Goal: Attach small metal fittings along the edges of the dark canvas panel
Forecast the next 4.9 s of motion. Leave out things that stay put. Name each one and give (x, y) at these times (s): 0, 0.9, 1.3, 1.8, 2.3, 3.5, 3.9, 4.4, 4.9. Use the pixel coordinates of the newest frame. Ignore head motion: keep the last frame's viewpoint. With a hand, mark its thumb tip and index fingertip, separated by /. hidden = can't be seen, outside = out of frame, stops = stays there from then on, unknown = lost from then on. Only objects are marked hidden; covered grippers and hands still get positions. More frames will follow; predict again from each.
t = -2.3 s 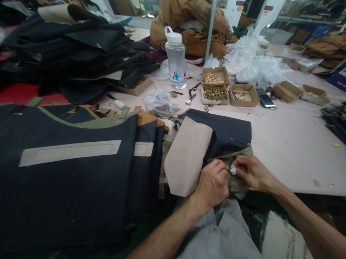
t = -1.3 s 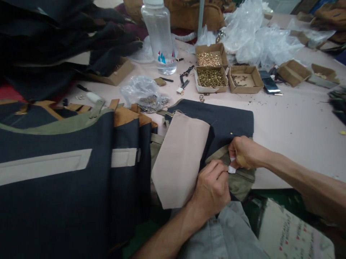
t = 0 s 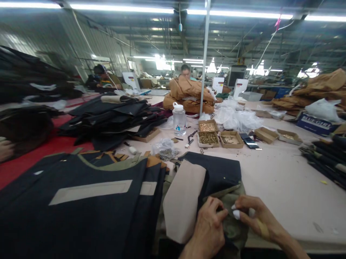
left hand: (220, 221)/(231, 216) (226, 221)/(227, 217) (222, 225)/(228, 216) (228, 210)/(229, 206) (227, 213)/(232, 210) (230, 215)/(228, 211) (225, 208)/(226, 204) (220, 199)/(217, 197) (219, 198)/(217, 197)

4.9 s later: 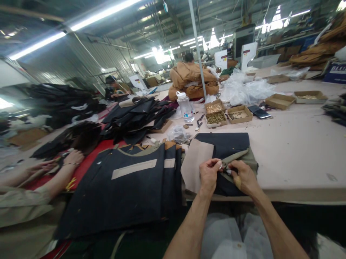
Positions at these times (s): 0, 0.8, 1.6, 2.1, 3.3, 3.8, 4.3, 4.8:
left hand: (222, 162)/(222, 162) (225, 163)/(223, 164) (232, 169)/(233, 172) (232, 170)/(234, 172) (236, 173)/(235, 174) stops
right hand: (234, 172)/(229, 170) (237, 170)/(231, 167) (241, 169)/(238, 165) (242, 176)/(239, 172) (249, 180)/(246, 176) (247, 178)/(246, 180) (245, 176)/(243, 177) (240, 176)/(240, 177)

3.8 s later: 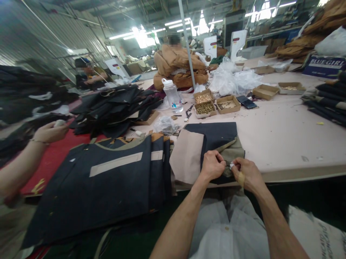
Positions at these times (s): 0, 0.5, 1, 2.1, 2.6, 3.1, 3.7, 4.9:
left hand: (223, 163)/(223, 163) (223, 162)/(222, 162) (223, 163)/(222, 163) (223, 164)/(223, 163) (222, 161)/(220, 159) (215, 157)/(213, 157) (212, 158)/(211, 156) (210, 160)/(210, 159)
right hand: (234, 166)/(233, 168) (231, 164)/(230, 166) (227, 165)/(227, 166) (227, 163)/(228, 166) (224, 162)/(225, 157) (221, 161)/(219, 157) stops

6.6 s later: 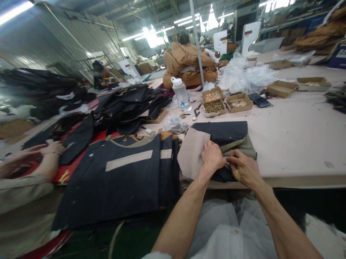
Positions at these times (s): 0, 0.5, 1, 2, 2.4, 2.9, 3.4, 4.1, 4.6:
left hand: (222, 157)/(218, 150) (222, 161)/(226, 160) (216, 159)/(219, 160) (216, 162)/(217, 161) (216, 162)/(217, 161) (215, 162)/(217, 160) (216, 160)/(219, 155) stops
right hand: (231, 163)/(226, 161) (238, 157)/(236, 154) (237, 140)/(235, 138) (209, 122)/(210, 124) (208, 123)/(207, 123) (206, 122)/(205, 122) (214, 129)/(214, 130) (227, 159)/(227, 161) (228, 158)/(227, 159)

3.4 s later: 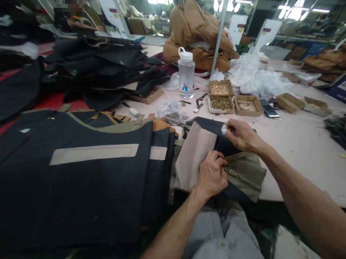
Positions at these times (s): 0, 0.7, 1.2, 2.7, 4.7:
left hand: (222, 171)/(228, 165) (222, 172)/(228, 164) (222, 171)/(228, 164) (229, 158)/(229, 150) (311, 186)/(281, 184)
right hand: (227, 131)/(226, 132) (234, 171)/(234, 173) (235, 169)/(233, 170) (260, 144)/(254, 140) (278, 193)/(267, 184)

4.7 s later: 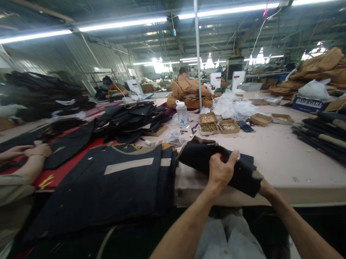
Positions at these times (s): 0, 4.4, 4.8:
left hand: (234, 154)/(231, 161) (140, 10)/(155, 43) (194, 126)/(195, 127)
right hand: (243, 175)/(240, 174) (247, 158)/(245, 149) (280, 129)/(277, 130)

